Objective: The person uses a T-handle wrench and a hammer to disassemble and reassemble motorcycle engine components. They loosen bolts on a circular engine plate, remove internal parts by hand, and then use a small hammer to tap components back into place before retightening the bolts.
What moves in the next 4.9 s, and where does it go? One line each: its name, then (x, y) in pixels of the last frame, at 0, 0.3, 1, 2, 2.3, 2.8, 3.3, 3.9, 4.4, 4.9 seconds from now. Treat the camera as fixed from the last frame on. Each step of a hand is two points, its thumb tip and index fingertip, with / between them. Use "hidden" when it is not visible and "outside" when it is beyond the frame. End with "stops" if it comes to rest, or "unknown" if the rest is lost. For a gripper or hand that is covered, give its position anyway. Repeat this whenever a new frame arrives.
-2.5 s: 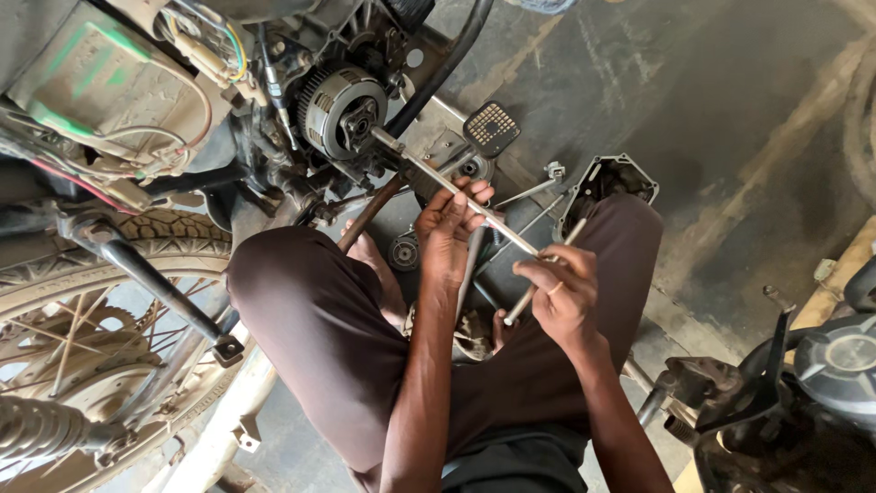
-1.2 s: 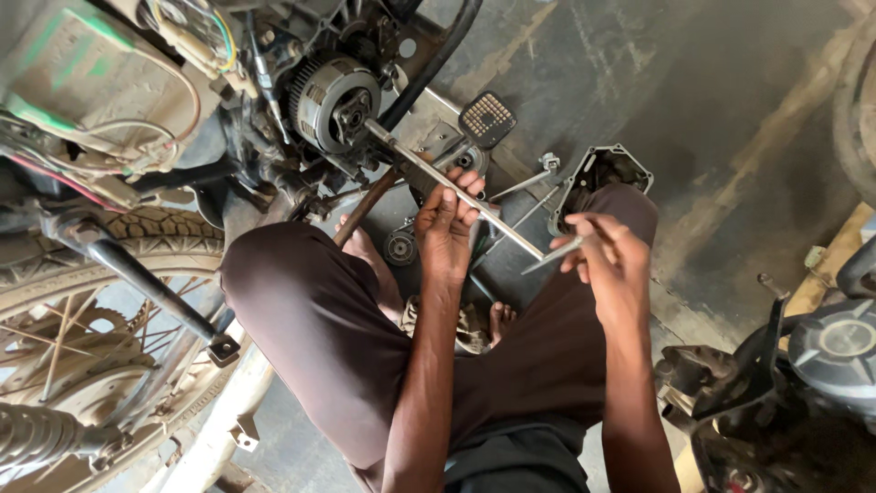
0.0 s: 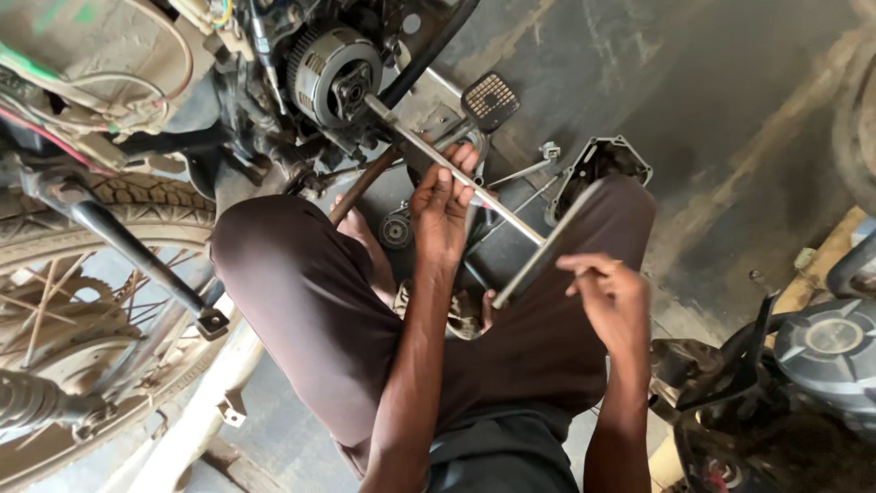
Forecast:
T-handle socket wrench: (472, 186) (470, 184) (469, 169) (469, 182) (472, 175) (466, 195) (472, 186) (462, 193) (482, 177) (476, 161)
left hand: (442, 173)/(453, 150) (445, 173)/(453, 148) (443, 173)/(452, 147) (455, 176)/(456, 151) (455, 174)/(457, 149) (466, 186)/(457, 152) (474, 184)/(465, 149) (472, 179)/(469, 144) (508, 184)/(502, 148) (500, 159)/(494, 126)
right hand: (578, 264)/(565, 259) (521, 299)/(506, 286) (647, 245)/(643, 233) (583, 249)/(606, 205) (679, 241)/(674, 228) (541, 289)/(521, 279) (553, 332)/(541, 308) (546, 270)/(551, 253) (533, 262)/(526, 238) (535, 234)/(522, 215)

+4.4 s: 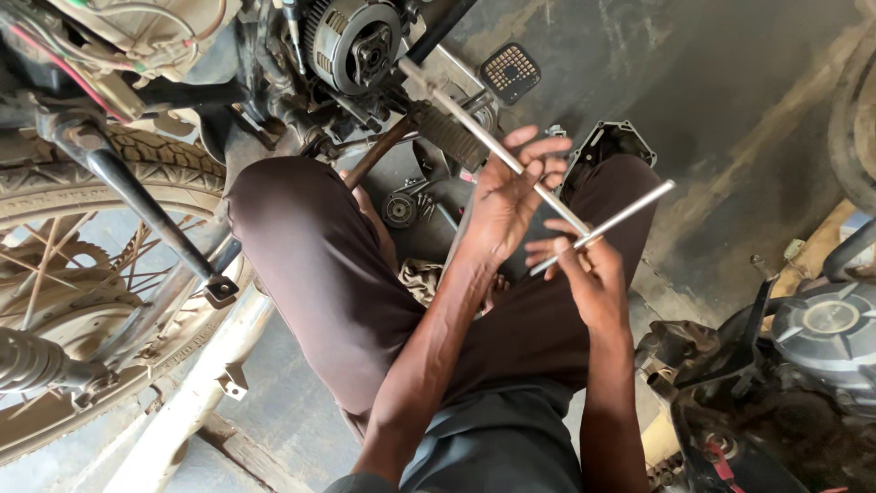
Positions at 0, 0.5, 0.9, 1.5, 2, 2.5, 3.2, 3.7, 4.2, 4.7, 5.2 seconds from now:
T-handle socket wrench: (509, 159) (505, 142) (500, 146) (503, 144) (505, 135) (502, 137) (495, 152) (475, 143) (495, 144) (494, 135) (503, 140)
left hand: (536, 167)/(533, 131) (529, 142)/(526, 108) (522, 146)/(518, 116) (523, 144)/(522, 106) (515, 123)/(518, 99) (512, 112)/(513, 115) (502, 120)/(500, 118) (486, 111)/(486, 104) (504, 120)/(505, 119) (499, 109)/(503, 106) (501, 104)/(505, 101)
right hand: (553, 246)/(546, 224) (560, 218)/(546, 199) (559, 219)/(534, 217) (575, 212)/(589, 187) (563, 201)/(560, 180) (594, 213)/(586, 202) (641, 193)/(654, 167) (621, 217)/(623, 204) (560, 207)/(555, 189) (565, 195)/(554, 182) (589, 195)/(562, 183)

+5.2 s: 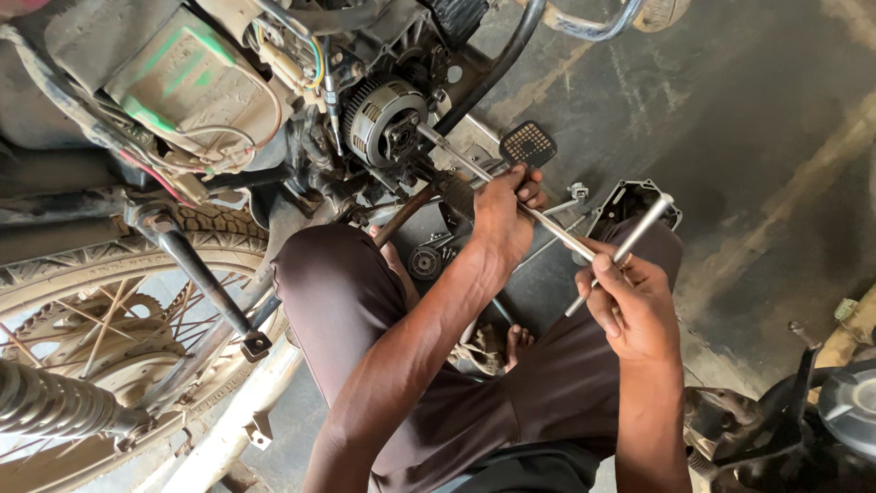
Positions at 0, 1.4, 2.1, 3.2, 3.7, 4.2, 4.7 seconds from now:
right hand: (606, 258)/(580, 244) (612, 248)/(572, 245) (595, 261)/(556, 258) (585, 292)/(574, 269) (662, 296)/(649, 273) (561, 340)/(532, 330) (601, 308)/(603, 292)

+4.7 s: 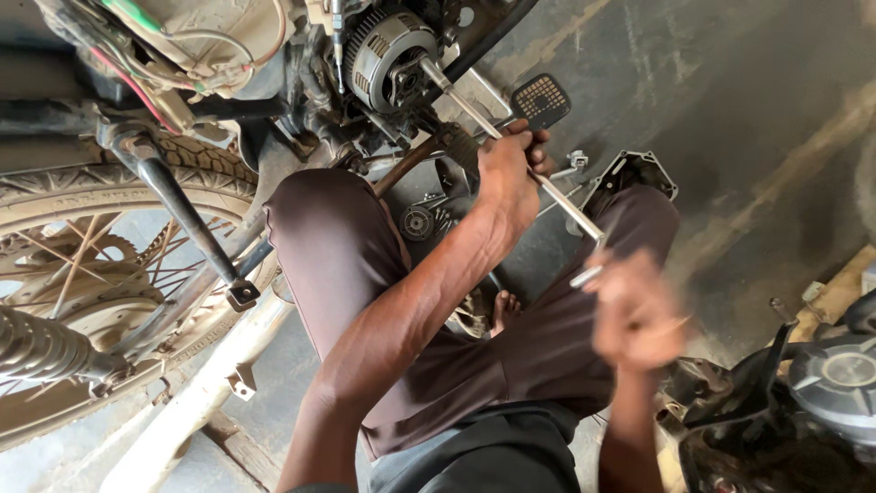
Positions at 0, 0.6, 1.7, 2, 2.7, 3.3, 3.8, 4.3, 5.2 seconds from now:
T-handle socket wrench: (523, 162) (507, 168) (506, 161) (509, 162) (516, 171) (514, 168) (517, 168) (510, 174) (600, 221)
left hand: (524, 135)/(522, 122) (525, 134)/(522, 133) (540, 130)/(538, 133) (537, 140)/(535, 141) (550, 156)/(551, 161) (557, 164)/(557, 168) (562, 162)/(565, 168) (557, 185)/(556, 180) (624, 229)/(617, 236)
right hand: (610, 273)/(614, 257) (609, 283)/(601, 266) (665, 258)/(648, 250) (620, 257)/(576, 254) (686, 264)/(690, 250) (582, 277)/(564, 268) (574, 274)/(580, 253) (580, 279)/(585, 251) (587, 268)/(591, 230)

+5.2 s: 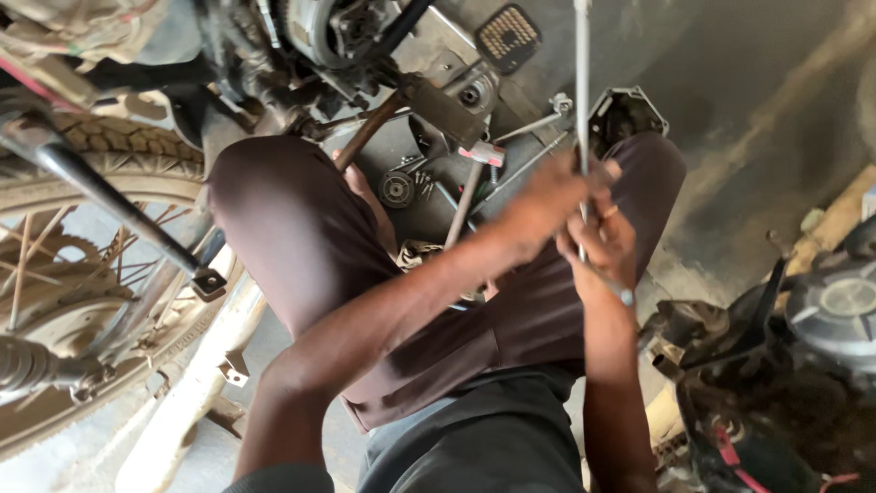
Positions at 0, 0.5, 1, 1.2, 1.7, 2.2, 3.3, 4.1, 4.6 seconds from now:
T-handle socket wrench: (583, 157) (561, 136) (533, 167) (527, 163) stops
left hand: (612, 172)/(606, 182) (419, 30)/(414, 26) (389, 30)/(382, 26) (384, 29)/(375, 21) (367, 48)/(373, 43) (374, 53)/(387, 38) (368, 37)/(379, 40) (361, 44)/(385, 39) (366, 45)/(379, 52)
right hand: (576, 219)/(578, 179) (528, 169)/(532, 168) (502, 183)/(515, 183) (495, 183)/(512, 185) (541, 109)/(550, 106) outside/(396, 3) outside (388, 28)/(393, 30) (386, 21)/(390, 37)

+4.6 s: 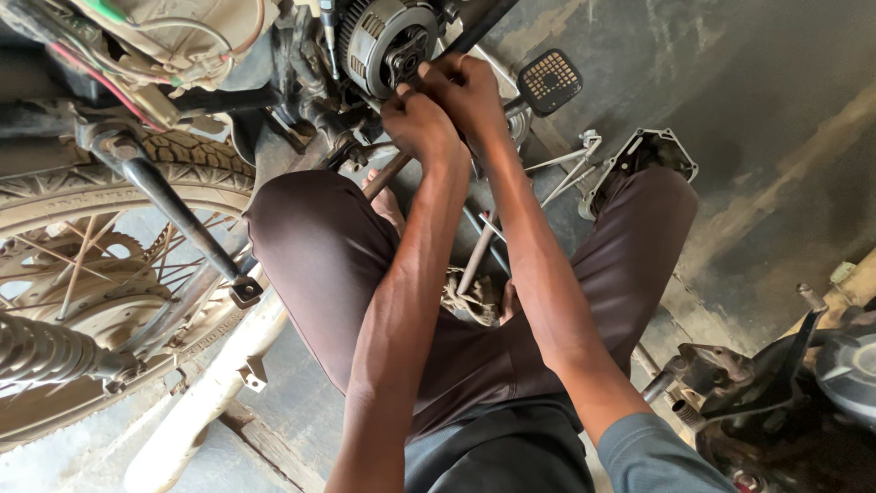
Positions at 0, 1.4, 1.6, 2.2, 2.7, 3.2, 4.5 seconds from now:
left hand: (402, 87)/(414, 93) (394, 82)/(422, 85) (404, 81)/(410, 98) (402, 82)/(402, 100) (398, 88)/(405, 101) (398, 87)/(405, 94) (395, 89)/(384, 97)

